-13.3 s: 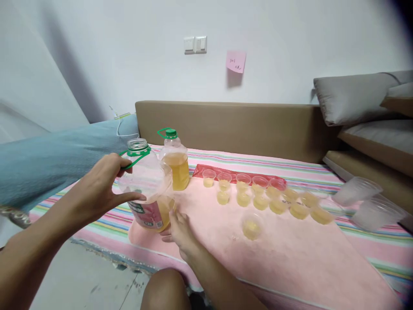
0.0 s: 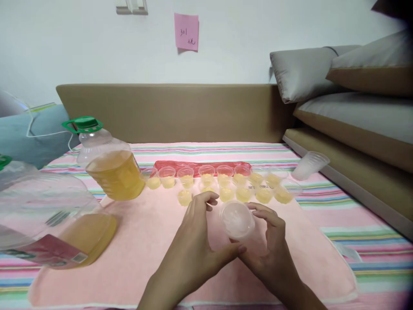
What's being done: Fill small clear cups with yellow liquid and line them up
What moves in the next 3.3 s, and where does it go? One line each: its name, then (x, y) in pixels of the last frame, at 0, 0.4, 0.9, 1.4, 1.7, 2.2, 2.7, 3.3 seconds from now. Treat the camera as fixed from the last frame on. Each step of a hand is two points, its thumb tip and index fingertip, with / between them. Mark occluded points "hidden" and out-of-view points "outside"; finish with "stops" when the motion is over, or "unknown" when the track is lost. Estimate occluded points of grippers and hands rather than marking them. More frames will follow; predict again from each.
stack of clear plastic cups: (236, 221) (234, 223) (233, 223) (243, 222) (259, 204) (319, 189) (329, 189) (338, 189)
small clear cup: hidden hidden hidden (215, 214) (199, 213) (210, 230) (212, 229) (213, 227)
left hand: (236, 243)/(216, 202) (237, 242)/(217, 204) (235, 237)/(218, 206) (214, 231)/(196, 196) (196, 228)/(180, 195) (210, 242)/(206, 208) (211, 240)/(209, 211) (216, 237)/(208, 204)
right hand: (237, 236)/(255, 213) (239, 234)/(251, 217) (241, 233)/(250, 218) (239, 229)/(251, 213) (253, 215)/(282, 196) (300, 198)/(352, 192) unknown

